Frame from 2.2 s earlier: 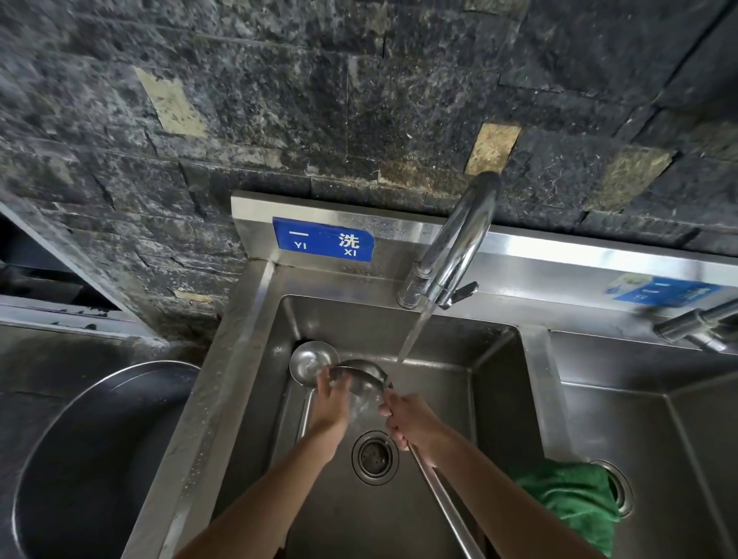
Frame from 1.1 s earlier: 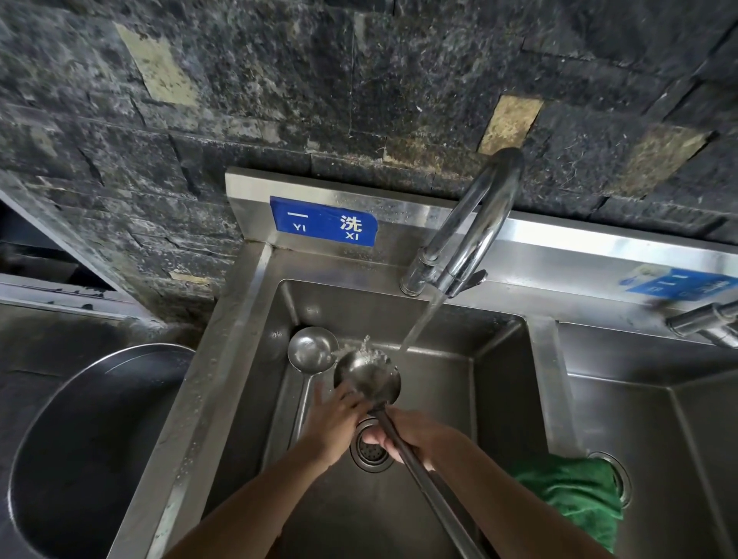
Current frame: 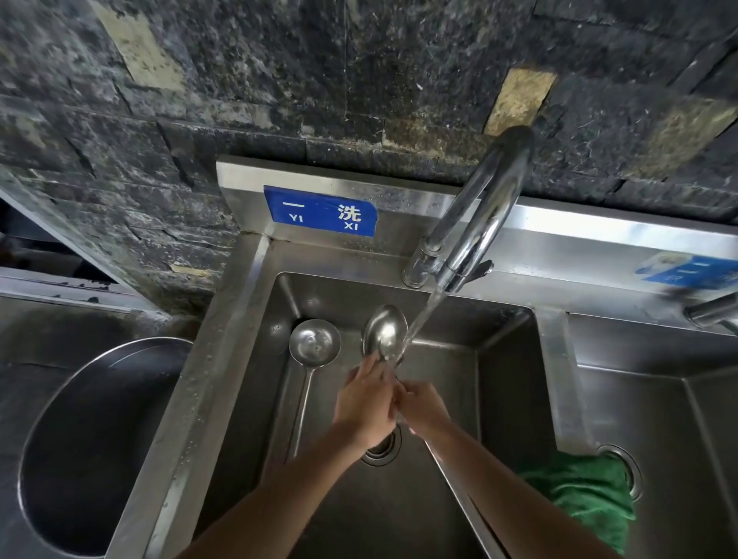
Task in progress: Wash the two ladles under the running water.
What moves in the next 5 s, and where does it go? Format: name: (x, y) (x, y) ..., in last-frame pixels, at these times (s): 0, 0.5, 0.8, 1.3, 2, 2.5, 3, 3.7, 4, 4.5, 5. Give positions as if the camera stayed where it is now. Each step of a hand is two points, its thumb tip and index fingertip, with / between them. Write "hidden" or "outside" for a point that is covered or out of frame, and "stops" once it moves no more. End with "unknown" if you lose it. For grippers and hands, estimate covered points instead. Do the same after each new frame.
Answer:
steel ladle with wooden grip: (429, 444) (468, 464) (478, 468) (485, 452) (493, 443) (481, 429) stops
steel ladle with wooden grip: (301, 413) (301, 413) (301, 413) (301, 413) (301, 413) (299, 435) (324, 434) (397, 414) (405, 405) (375, 351) (378, 330)
left hand: (394, 399)/(396, 366) (461, 455)/(465, 459) (481, 472)/(482, 469) (489, 448)/(493, 444) (440, 446)/(445, 449) (299, 462)/(282, 455) (323, 472)/(327, 469) (390, 407)/(394, 403) (395, 384)/(401, 375) (356, 320)/(350, 307) (368, 321)/(375, 312)
right hand: (391, 383)/(393, 412) (450, 400)/(443, 415) (460, 399)/(454, 408) (470, 396)/(464, 397) (455, 404)/(469, 380) (338, 438)/(344, 438) (326, 459)/(316, 460) (416, 471)/(421, 447) (427, 459)/(433, 427) (383, 388)/(389, 396) (385, 361)/(396, 380)

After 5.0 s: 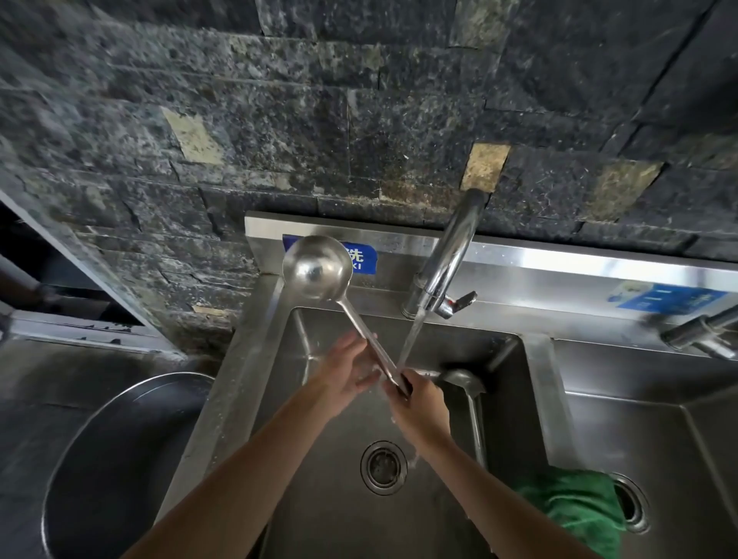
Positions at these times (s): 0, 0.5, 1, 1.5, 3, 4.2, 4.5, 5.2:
steel ladle with wooden grip: (378, 352) (405, 419) (444, 473) (479, 492) (437, 454) (442, 509) (444, 504) (447, 508)
left hand: (370, 345)/(376, 338) (371, 371)/(391, 378) (380, 408)/(379, 427) (356, 442)/(375, 395) (361, 428)/(381, 378) (407, 454)/(401, 412) (395, 410)/(385, 392) (366, 398)/(374, 397)
right hand: (385, 380)/(395, 397) (415, 452)/(429, 465) (429, 457)/(407, 413) (440, 467)/(418, 430) (407, 422)/(399, 432) (412, 485)/(422, 498) (416, 477)/(425, 478) (441, 524)/(402, 463)

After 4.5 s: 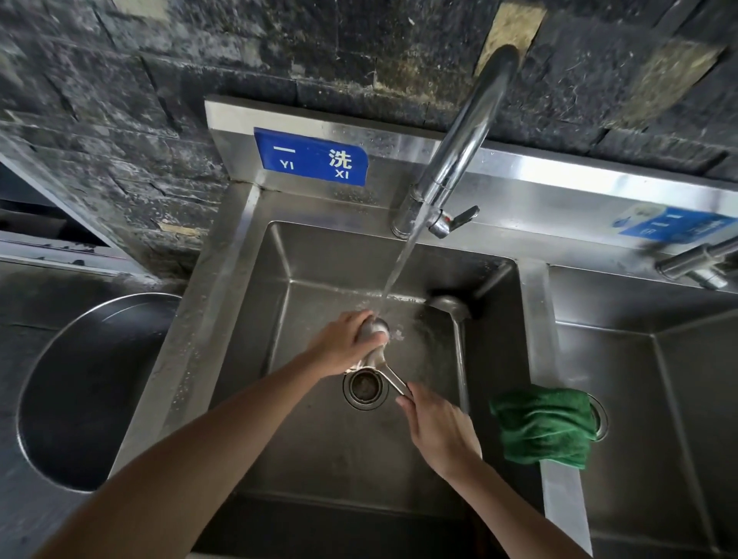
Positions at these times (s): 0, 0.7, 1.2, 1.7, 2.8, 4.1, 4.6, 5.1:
steel ladle with wooden grip: (429, 417) (433, 422) (410, 404) (389, 410) (414, 391) (432, 384) (428, 382) (413, 405)
left hand: (382, 331)/(370, 314) (351, 318)/(359, 318) (345, 310)/(336, 294) (344, 364)/(355, 328) (337, 342)/(359, 308) (412, 293)/(421, 287) (400, 299)/(400, 293) (370, 320)/(369, 316)
right hand: (401, 393)/(409, 395) (422, 435)/(386, 381) (378, 347)/(373, 342) (366, 360)/(359, 366) (393, 366)/(393, 378) (424, 380)/(424, 341) (422, 373)/(416, 335) (392, 381)/(373, 340)

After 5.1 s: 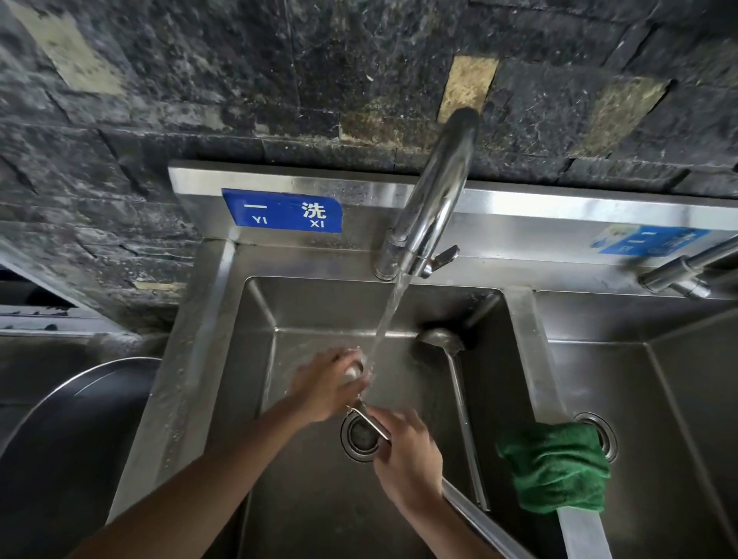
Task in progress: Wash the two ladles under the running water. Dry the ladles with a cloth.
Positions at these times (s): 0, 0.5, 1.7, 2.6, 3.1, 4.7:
steel ladle with wooden grip: (415, 463) (410, 448) (302, 464) (276, 447) (275, 443) (285, 423)
left hand: (361, 373)/(359, 366) (365, 380)/(365, 373) (292, 412)/(292, 386) (283, 403)/(295, 380) (286, 413)/(288, 378) (397, 252)/(405, 234)
right hand: (391, 439)/(366, 396) (384, 427)/(380, 407) (293, 424)/(282, 452) (277, 443)/(267, 450) (263, 452)/(270, 444) (452, 258)/(446, 255)

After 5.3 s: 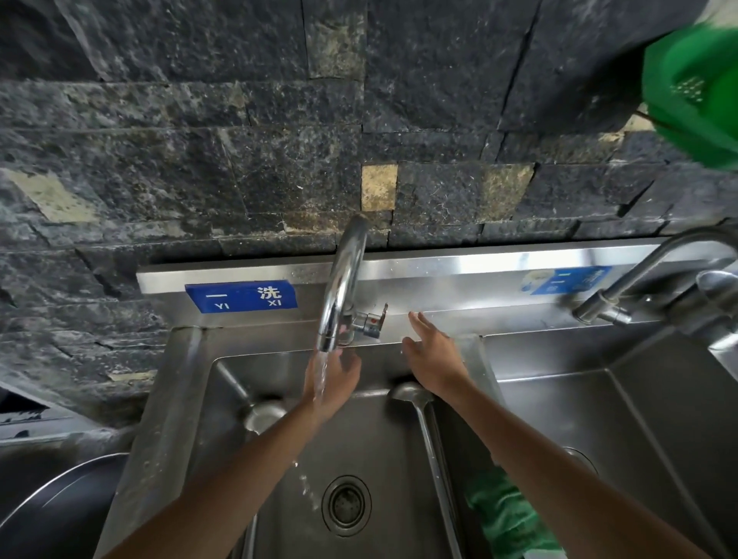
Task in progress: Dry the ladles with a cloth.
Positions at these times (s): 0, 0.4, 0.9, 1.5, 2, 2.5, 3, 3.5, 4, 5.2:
steel ladle with wooden grip: (435, 467) (435, 467) (435, 467) (435, 467) (435, 467) (435, 467) (435, 467) (432, 483) (405, 485) (353, 508)
green cloth: (510, 516) (510, 516) (528, 509) (532, 499) (513, 471) (497, 494) (469, 496) (446, 509) (429, 497) outside
left hand: (351, 357)/(343, 332) (433, 427)/(433, 417) (537, 479)/(527, 457) (541, 477)/(524, 475) (526, 441)/(517, 440) (502, 470)/(511, 468) (435, 506)/(437, 500) (448, 517)/(467, 531) (414, 529)/(419, 528) outside
right hand: (409, 338)/(411, 313) (515, 411)/(508, 396) (563, 518)/outside (565, 511)/(547, 500) (516, 484)/(527, 443) (498, 490)/(516, 442) (496, 531)/(472, 471) outside/(449, 500) (458, 535)/(447, 477) outside

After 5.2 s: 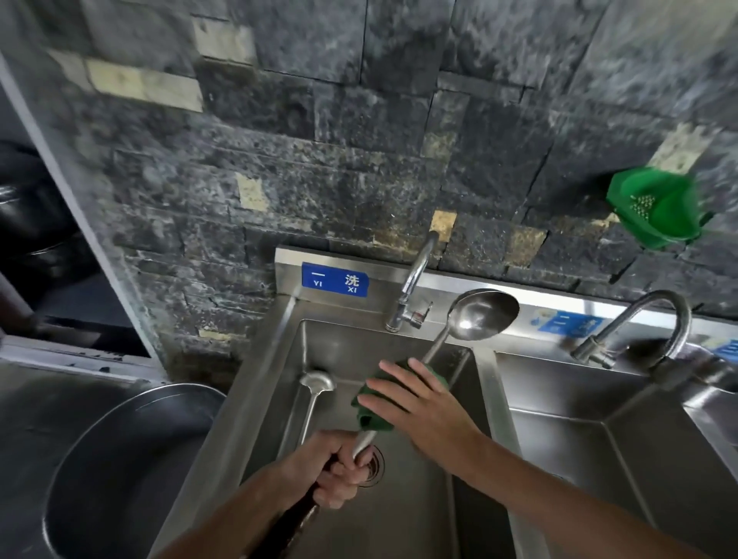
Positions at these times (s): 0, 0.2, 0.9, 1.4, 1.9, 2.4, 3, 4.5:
steel ladle with wooden grip: (404, 386) (403, 399) (366, 283) (327, 223) (353, 158) (351, 171) (309, 255) (353, 219)
green cloth: (392, 400) (387, 400) (362, 287) (307, 300) (343, 203) (384, 178) (387, 164) (399, 75)
left hand: (353, 470)/(357, 462) (353, 474)/(359, 469) (308, 388)/(284, 401) (279, 372)/(266, 398) (321, 267)/(310, 254) (342, 266)/(330, 280) (349, 225)/(365, 233) (375, 222)/(384, 191)
right hand: (415, 432)/(368, 398) (399, 393)/(378, 394) (382, 282)/(336, 264) (312, 294)/(265, 298) (341, 198)/(299, 199) (380, 164)/(344, 175) (374, 168)/(329, 170) (392, 125)/(365, 105)

